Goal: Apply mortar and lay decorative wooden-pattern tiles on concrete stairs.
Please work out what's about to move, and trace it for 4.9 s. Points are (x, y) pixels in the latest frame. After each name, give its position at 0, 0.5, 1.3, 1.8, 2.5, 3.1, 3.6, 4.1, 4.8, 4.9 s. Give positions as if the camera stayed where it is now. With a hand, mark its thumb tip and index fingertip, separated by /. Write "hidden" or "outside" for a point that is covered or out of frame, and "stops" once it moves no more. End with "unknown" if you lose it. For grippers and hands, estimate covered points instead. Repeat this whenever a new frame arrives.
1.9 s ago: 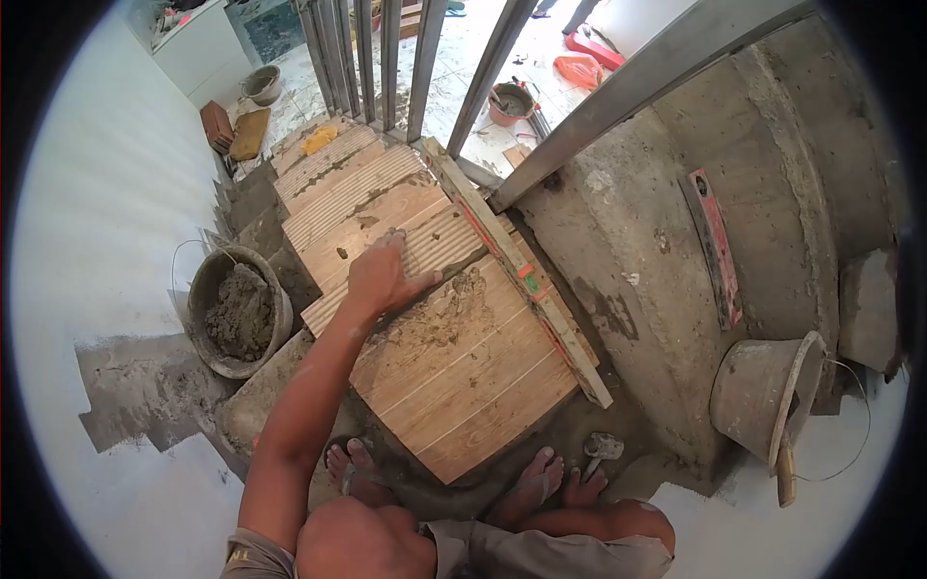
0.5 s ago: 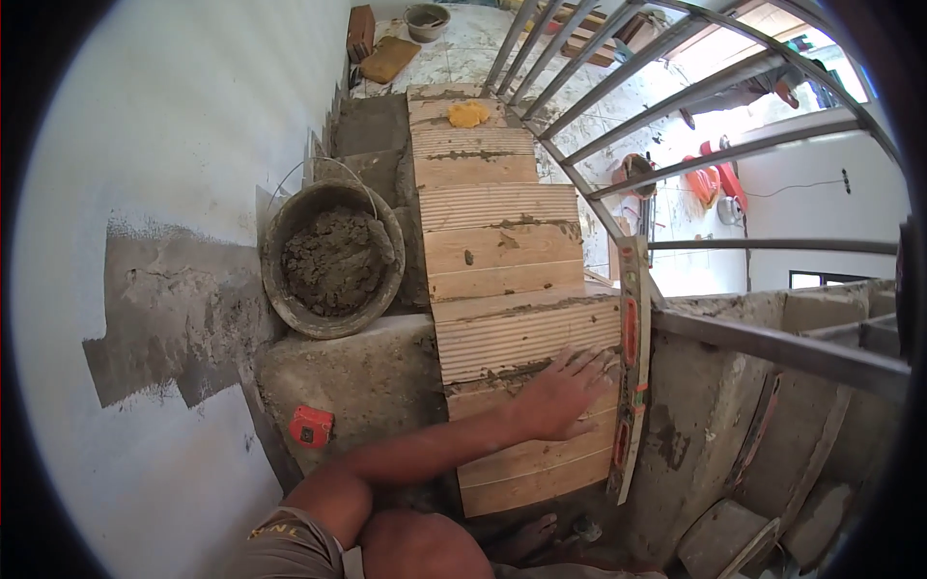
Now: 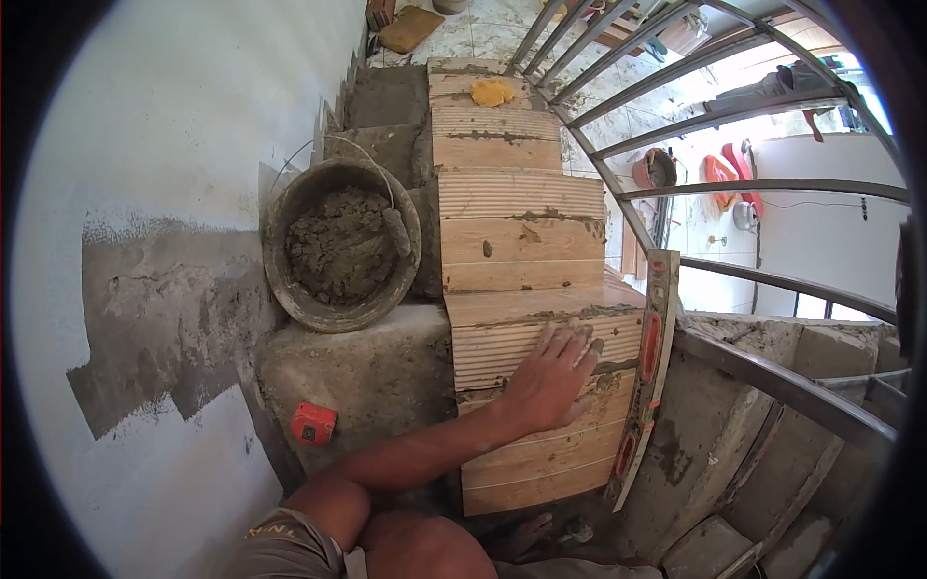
mortar-covered rubber mallet: (575, 531) (576, 535) (567, 471) (543, 440) (573, 478) (555, 476) stops
left hand: (593, 399)/(592, 346) (535, 493)/(564, 454) (524, 447)/(515, 385) (522, 437)/(509, 382) (537, 405)/(533, 343) (581, 358)/(575, 294) (566, 370)/(572, 286) (566, 370)/(569, 287) (569, 377)/(571, 292) (570, 377)/(572, 292)
right hand: (544, 508)/(549, 512) (549, 517)/(546, 520) (558, 504)/(547, 505) (542, 474)/(543, 468) (558, 505)/(550, 504) (545, 503)/(543, 505) stops

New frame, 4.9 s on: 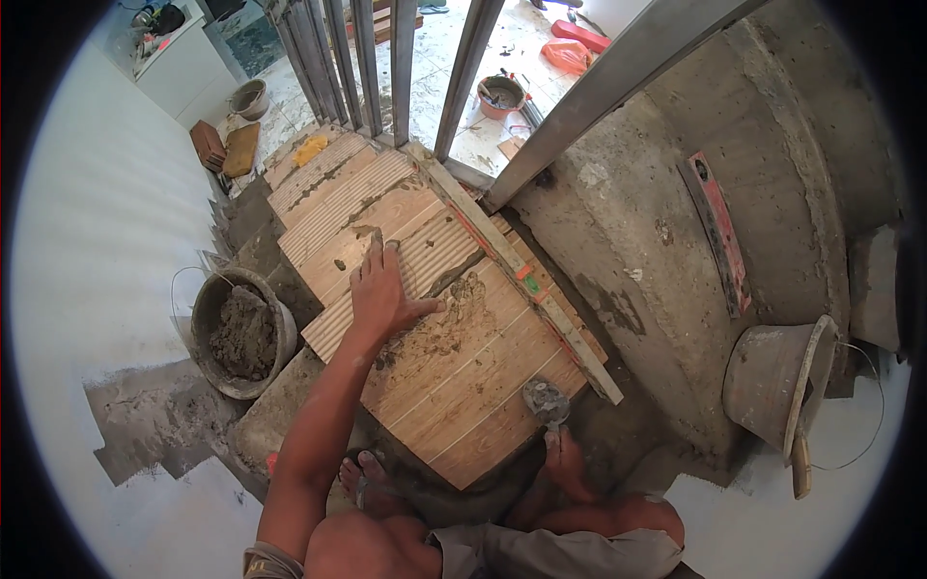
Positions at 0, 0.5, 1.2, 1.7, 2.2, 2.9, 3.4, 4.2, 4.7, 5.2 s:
mortar-covered rubber mallet: (547, 405) (544, 399) (542, 402) (532, 363) (553, 368) (499, 396) (530, 398) (530, 384) (598, 440) (580, 412)
left hand: (443, 309)/(388, 245) (506, 395)/(487, 330) (507, 388)/(482, 330) unknown
right hand: (549, 435)/(552, 435) (553, 444)/(552, 447) (559, 436)/(561, 434) (555, 407)/(561, 404) (558, 420)/(560, 420) (528, 438)/(535, 439) (545, 443)/(549, 447) (542, 437)/(544, 440) (567, 470)/(569, 470) (561, 455)/(568, 451)

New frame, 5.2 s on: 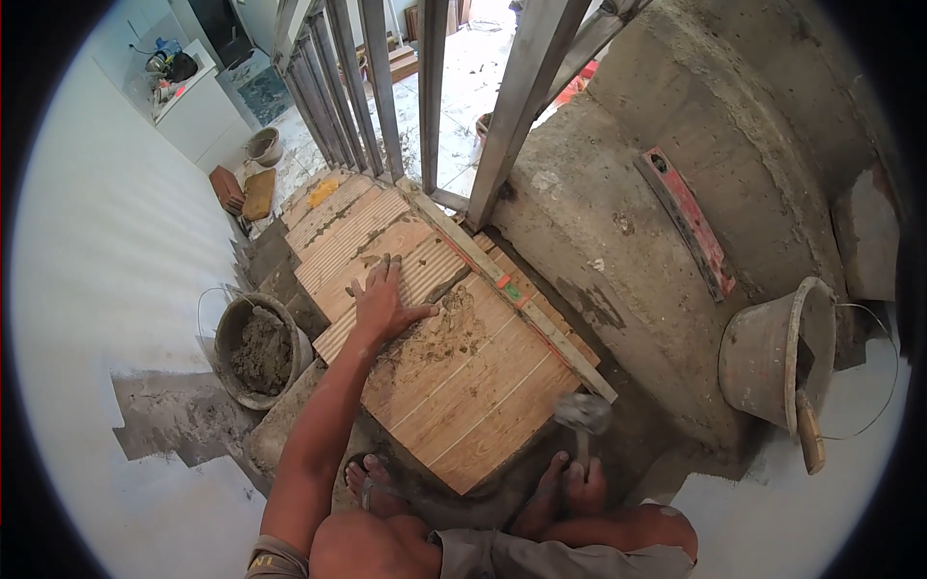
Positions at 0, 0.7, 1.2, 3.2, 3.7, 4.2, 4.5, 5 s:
mortar-covered rubber mallet: (582, 420) (476, 350) (485, 348) (517, 408) (479, 354) (511, 408) (498, 404) (482, 394)
left hand: (435, 315)/(393, 259) (438, 313)/(395, 258) (436, 314)/(396, 260) (436, 317)/(391, 263) (435, 315)/(394, 260) (415, 313)/(382, 263) (387, 359)/(358, 300) (383, 359)/(353, 301)
right hand: (566, 462)/(573, 459) (509, 403)/(513, 384) (519, 401)/(522, 390) (538, 450)/(545, 432) (518, 403)/(523, 387) (538, 449)/(543, 431) (530, 447)/(537, 429) (518, 432)/(523, 416)

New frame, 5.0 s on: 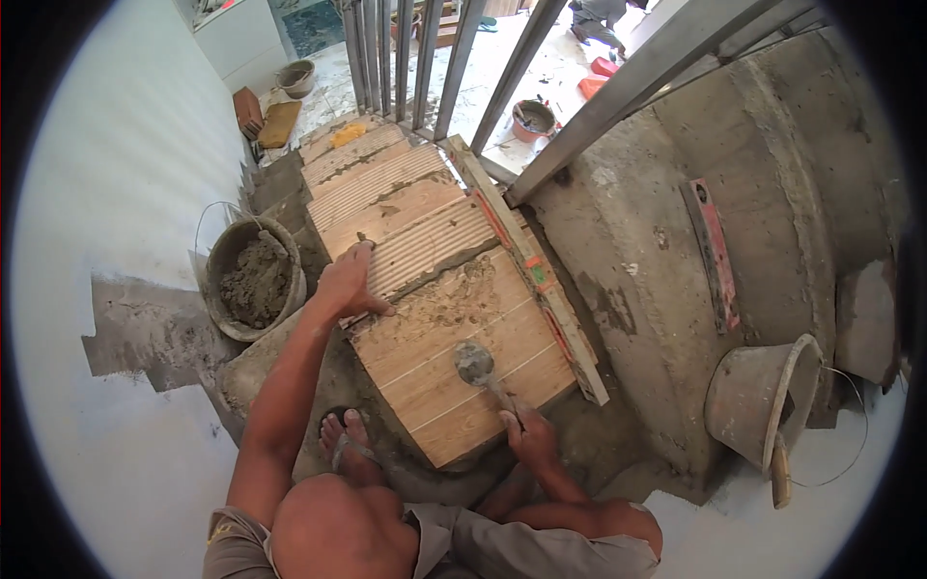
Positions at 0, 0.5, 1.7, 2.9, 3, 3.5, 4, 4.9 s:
mortar-covered rubber mallet: (478, 369) (484, 356) (431, 375) (486, 396) (501, 394) (491, 400) (506, 391) (552, 391)
left hand: (388, 313)/(371, 247) (390, 313)/(371, 245) (388, 310)/(372, 246) (363, 275)/(339, 239) (359, 284)/(335, 243) (349, 333)/(318, 281) (374, 255)/(365, 234) (352, 308)/(330, 297)
right hand: (507, 415)/(514, 400) (511, 402)/(518, 386) (480, 411)/(488, 389) (517, 433)/(521, 422) (527, 433)/(532, 422) (522, 440)/(534, 430) (529, 436)/(538, 426) (578, 429)/(584, 423)

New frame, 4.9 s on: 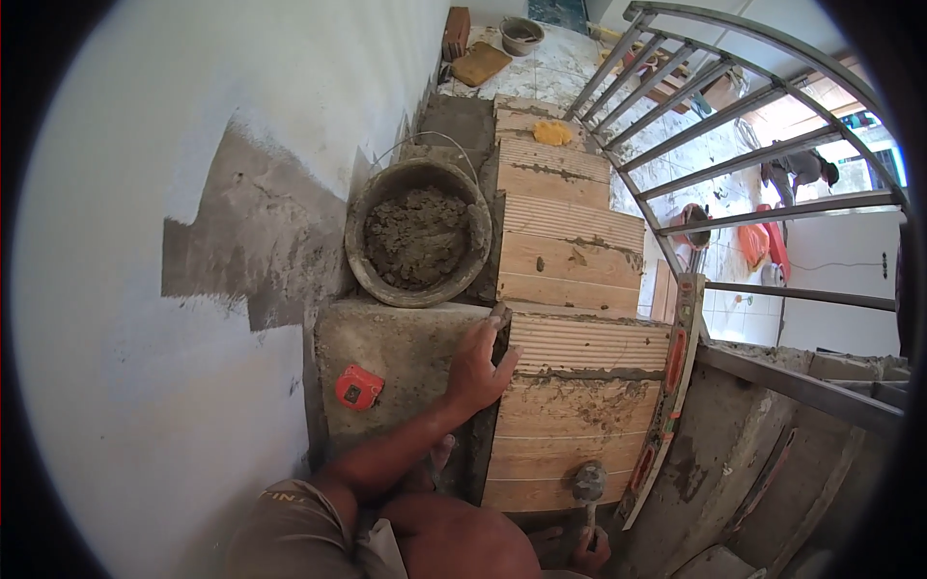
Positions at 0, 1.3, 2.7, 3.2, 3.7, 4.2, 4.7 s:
mortar-covered rubber mallet: (588, 488) (589, 494) (579, 471) (576, 490) stops
left hand: (519, 350)/(501, 321) (509, 323)/(505, 313) (500, 317)/(500, 296) (506, 304)/(504, 285) (644, 326)/(641, 300) (653, 331)/(646, 307) (643, 332)/(638, 300)
right hand: (588, 530)/(592, 525) (577, 536)/(580, 535) (571, 520)/(572, 514) (562, 534)/(565, 530) stops

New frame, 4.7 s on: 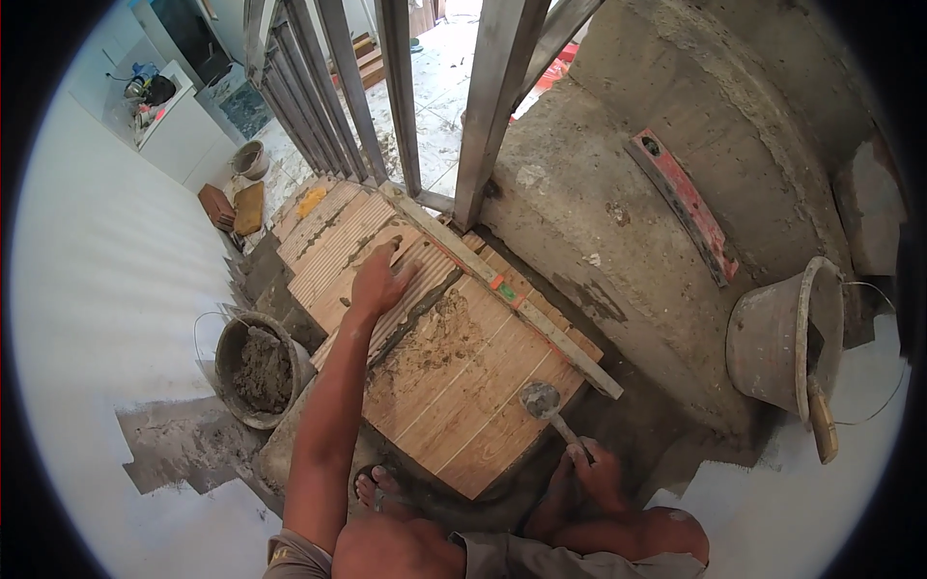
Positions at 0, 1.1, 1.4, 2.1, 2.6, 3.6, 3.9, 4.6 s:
mortar-covered rubber mallet: (545, 404) (547, 401) (550, 400) (550, 397) (515, 419) (489, 421) (495, 446) (496, 424)
left hand: (416, 264)/(397, 249) (318, 364)/(313, 357) (329, 366)/(307, 350) (428, 388)/(381, 350) (425, 386)/(377, 350) (388, 401)/(319, 360) (381, 418)/(313, 365) (372, 415)/(319, 359)
right hand: (571, 450)/(577, 441) (569, 446)/(571, 439) (569, 444)/(571, 443) (566, 444)/(569, 438) (546, 445)/(549, 432) (530, 449)/(533, 435) (533, 460)/(539, 446) (534, 450)/(540, 436)

